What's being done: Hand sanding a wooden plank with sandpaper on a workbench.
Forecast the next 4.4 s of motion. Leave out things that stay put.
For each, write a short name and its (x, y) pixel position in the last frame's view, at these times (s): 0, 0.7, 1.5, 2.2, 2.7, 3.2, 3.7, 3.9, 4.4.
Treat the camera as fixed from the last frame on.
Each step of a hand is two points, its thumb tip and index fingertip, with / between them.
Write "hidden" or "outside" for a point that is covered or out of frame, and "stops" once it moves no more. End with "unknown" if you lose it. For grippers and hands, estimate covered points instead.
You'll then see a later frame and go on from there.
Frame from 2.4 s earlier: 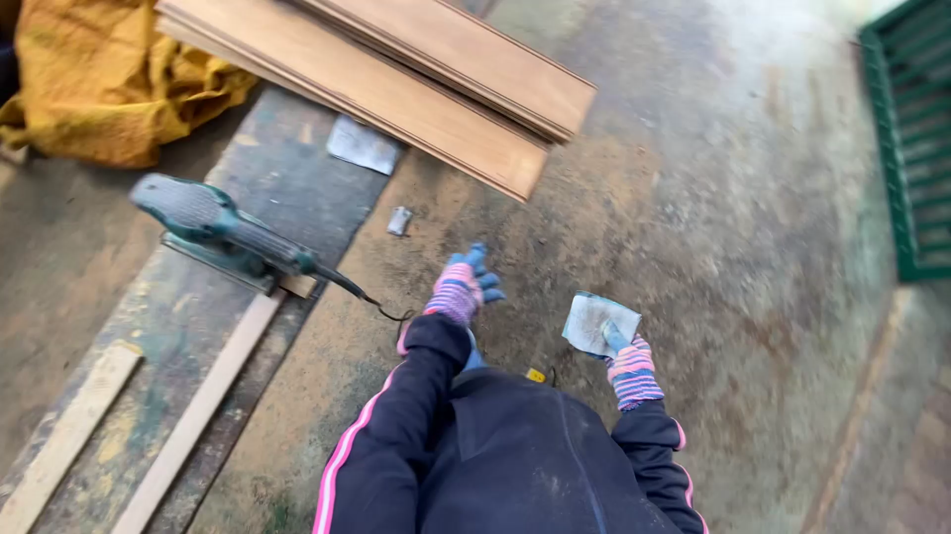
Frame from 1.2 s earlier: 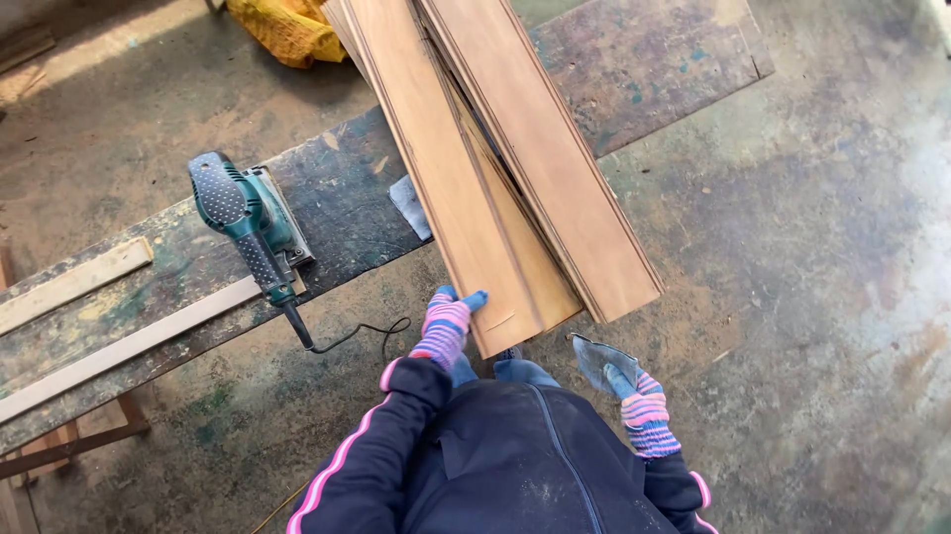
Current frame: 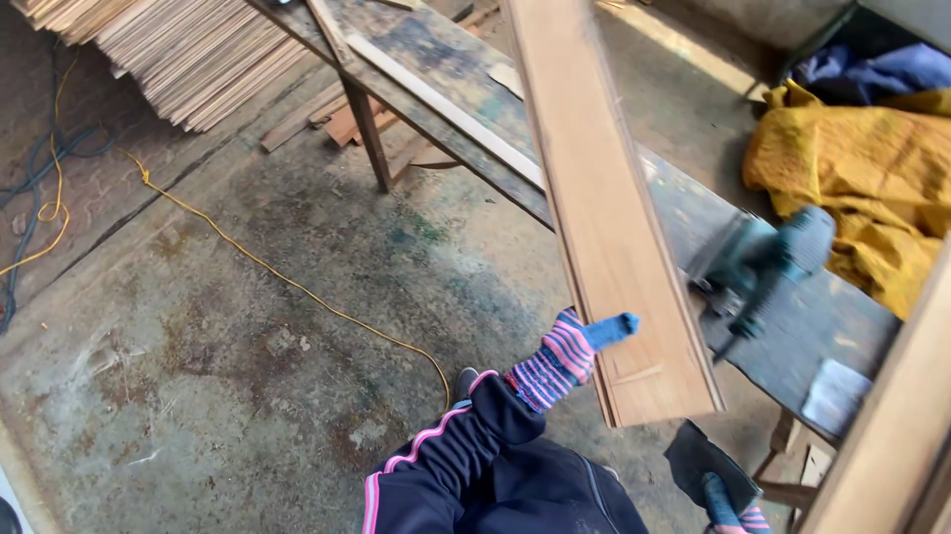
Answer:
grooved wooden plank: (597, 178) (499, 154) (497, 121) (499, 142) (498, 139) (492, 147) (522, 154) stops
folded sandpaper sheet: hidden (590, 316) (603, 183) (658, 228) (678, 202) (703, 125) (498, 111) (638, 142) (651, 127)
left hand: (587, 346)/(631, 321) (549, 245)/(552, 209) (516, 163)/(514, 178) (417, 58)/(400, 68) (407, 69)/(390, 83) (405, 86)/(385, 65) (489, 101)/(483, 69) stops

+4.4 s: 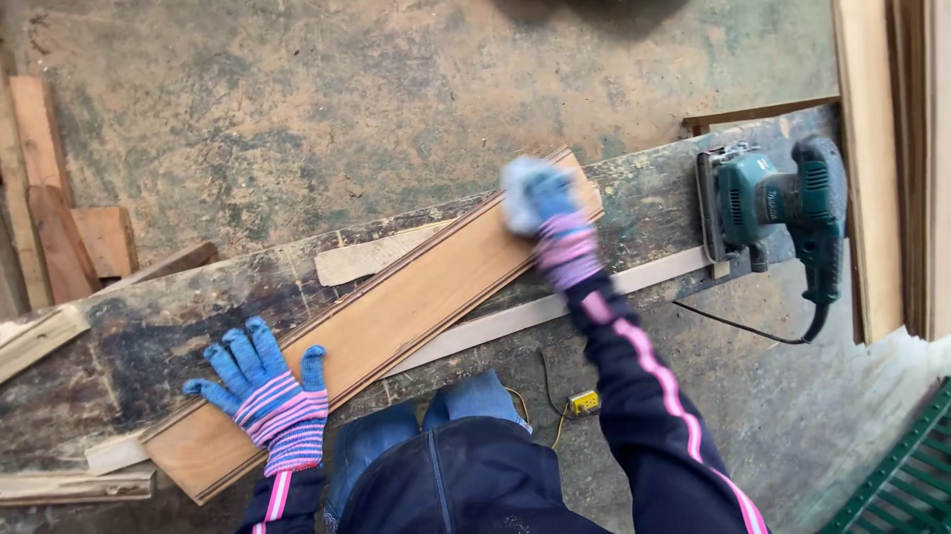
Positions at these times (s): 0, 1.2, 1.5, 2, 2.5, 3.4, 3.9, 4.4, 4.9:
grooved wooden plank: (386, 316) (390, 322) (385, 321) (383, 322) (385, 325) (394, 325) (382, 333) (364, 347) (373, 338)
folded sandpaper sheet: (532, 194) (492, 233) (526, 248) (583, 198) (544, 185) (272, 402) (307, 365) (451, 261) (508, 271)
left hand: (322, 351)/(250, 321) (322, 355)/(254, 327) (317, 356)/(251, 328) (316, 354)/(249, 326) (316, 356)/(247, 330) (201, 408)/(109, 407) (190, 414)/(108, 408) stops
right hand: (505, 242)/(488, 207) (495, 274)/(477, 239) (530, 274)/(509, 246) (534, 263)/(523, 224) (514, 234)/(504, 187) (308, 403)/(264, 395) (335, 366)/(298, 351) (464, 308)/(445, 268) (499, 299)/(475, 277)

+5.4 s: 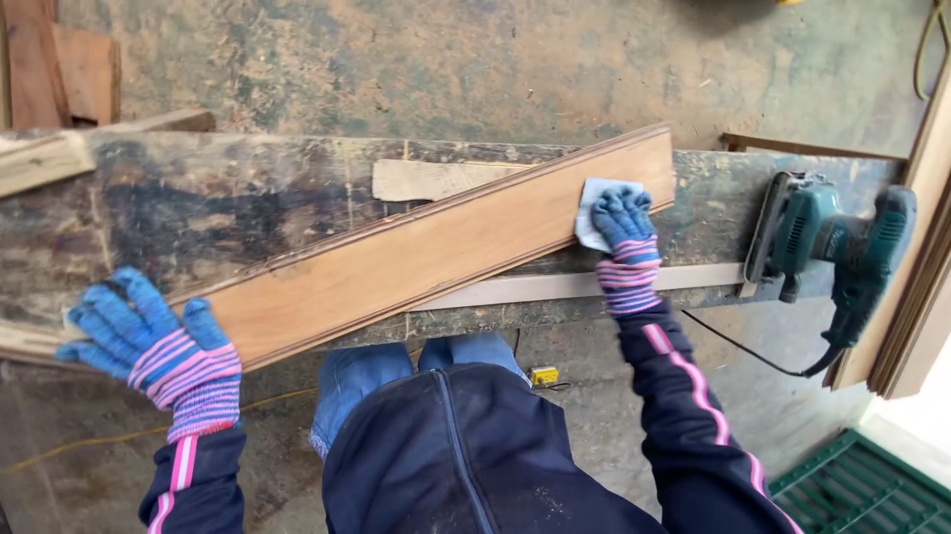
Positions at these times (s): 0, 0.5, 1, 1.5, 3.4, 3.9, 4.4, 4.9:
grooved wooden plank: (416, 257) (435, 266) (467, 243) (467, 235) (479, 245) (470, 251) (469, 253) (465, 242)
folded sandpaper sheet: (608, 214) (598, 207) (596, 241) (642, 229) (467, 250) (468, 268) (418, 277) (412, 248)
left hand: (206, 303)/(126, 277) (305, 351)/(259, 288) (341, 319)/(311, 254) (338, 317)/(308, 254) (342, 320)/(311, 260) (345, 318)/(313, 257) (350, 314)/(319, 253) (345, 308)/(314, 247)
right hand: (583, 239)/(575, 212) (564, 234)/(570, 214) (597, 264)/(603, 256) (679, 256)/(683, 229) (461, 255)/(479, 225) (590, 215)/(595, 196) (452, 273)/(448, 250) (435, 251)/(427, 229)

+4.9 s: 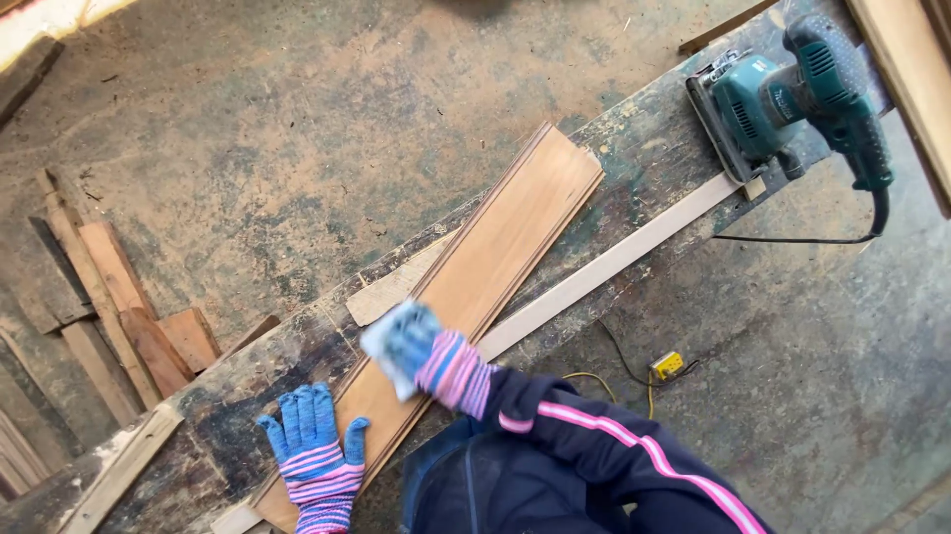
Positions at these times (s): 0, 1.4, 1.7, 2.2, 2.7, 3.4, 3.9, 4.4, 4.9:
grooved wooden plank: (443, 316) (431, 309) (437, 312) (423, 305) (416, 327) (396, 362) (385, 342) (394, 365) (389, 367)
folded sandpaper sheet: (398, 346) (558, 202) (479, 272) (419, 291) (486, 183) (459, 261) (325, 402) (419, 309) (359, 367)
left hand: (367, 421)/(320, 386) (368, 408)/(319, 376) (375, 406)/(327, 374) (336, 463)/(281, 503) (333, 443)/(320, 479) (337, 446)/(341, 462) (338, 425)/(345, 441) (337, 424)/(344, 432) (341, 431)/(352, 417)
right hand: (420, 337)/(403, 324) (510, 271)/(496, 237) (499, 288)/(469, 263) (436, 299)/(406, 290) (513, 198)/(470, 201) (474, 268)/(453, 281) (352, 393)/(330, 409) (438, 310)/(415, 322) (382, 358)/(361, 381)

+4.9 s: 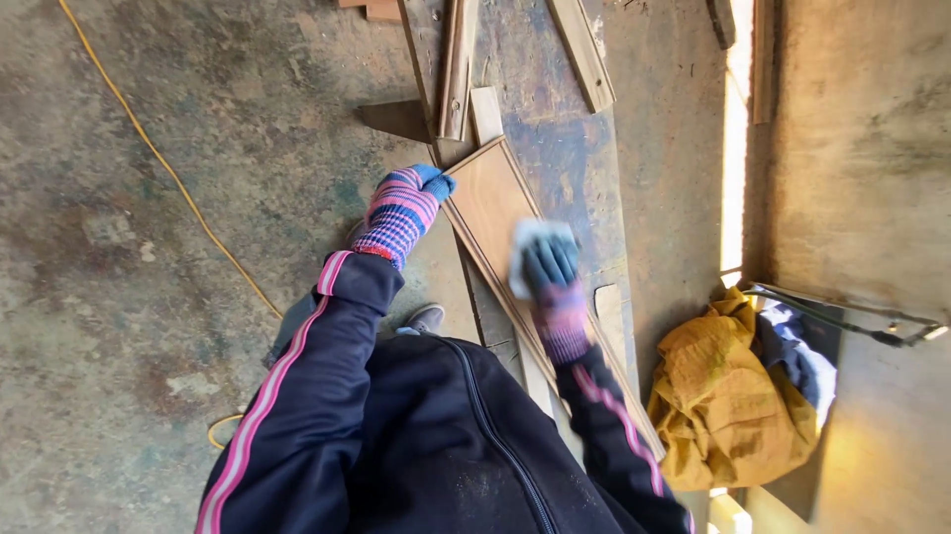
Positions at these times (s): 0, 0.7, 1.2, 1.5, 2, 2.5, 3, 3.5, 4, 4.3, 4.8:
grooved wooden plank: (544, 297) (562, 309) (555, 304) (546, 293) (551, 304) (544, 296) (525, 280) (545, 291) (527, 289) (522, 285) (539, 312)
folded sandpaper sheet: (541, 257) (540, 240) (533, 237) (585, 305) (512, 230) (556, 335) (581, 382) (514, 259) (570, 304) (582, 323) (532, 268)
left hand: (453, 182)/(440, 182) (458, 181)/(440, 179) (452, 181)/(434, 178) (448, 184)/(430, 180) (450, 188)/(430, 183) (454, 181)/(437, 176) (422, 164)/(406, 160) (437, 167)/(421, 163) (424, 168)/(406, 165) (410, 161)/(392, 159) (408, 182)/(404, 179)
right hand: (541, 282)/(525, 251) (536, 272)/(531, 237) (522, 271)/(531, 238) (574, 329)/(582, 295) (511, 261)/(519, 229) (544, 356)/(546, 330) (569, 392)/(566, 367) (511, 292)/(510, 262) (551, 332)/(562, 302) (572, 344)/(577, 317) (519, 289)/(525, 262)

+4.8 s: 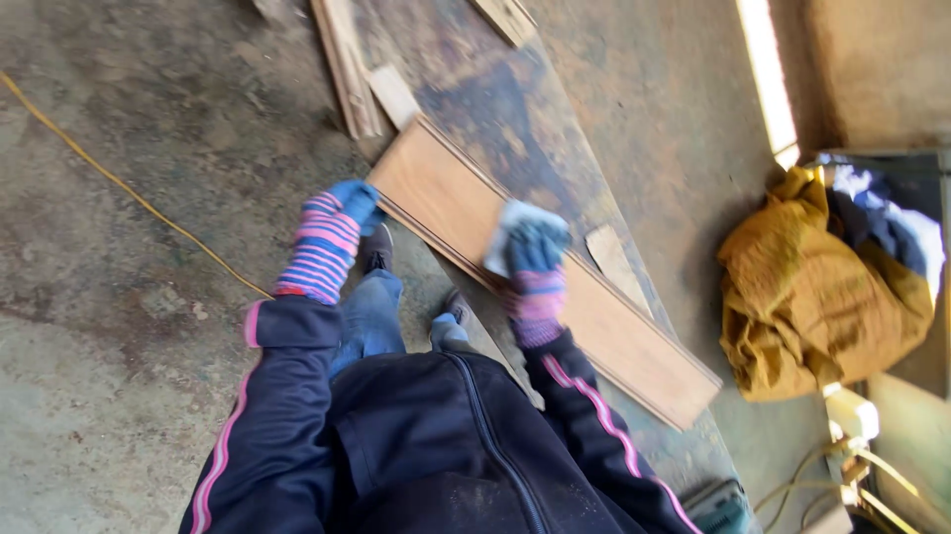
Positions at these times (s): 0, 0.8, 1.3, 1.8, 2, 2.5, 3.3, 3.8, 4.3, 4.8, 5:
grooved wooden plank: (547, 279) (536, 265) (534, 227) (542, 236) (533, 232) (527, 232) (513, 232) (515, 233) (511, 232) (534, 244) (489, 240)
folded sandpaper sheet: (523, 239) (425, 165) (697, 358) (564, 297) (662, 360) (651, 351) (666, 335) (687, 349) (693, 353) (537, 263) (599, 316)
left hand: (373, 193)/(372, 190) (357, 184)/(354, 185) (444, 194)/(374, 140) (508, 234)/(457, 162) (501, 235)/(452, 166) (497, 236)/(449, 164) (493, 237)/(443, 167) (498, 237)/(447, 167) (495, 242)/(444, 169) (488, 240)/(443, 159) (277, 222)/(184, 167)
right hand: (516, 263)/(514, 235) (428, 193)/(425, 164) (674, 378)/(687, 347) (575, 325)/(571, 297) (648, 373)/(645, 350) (641, 364)/(635, 344) (642, 353)/(658, 325) (667, 360)/(681, 336) (670, 366)/(683, 338) (542, 288)/(544, 259) (585, 334)/(592, 305)

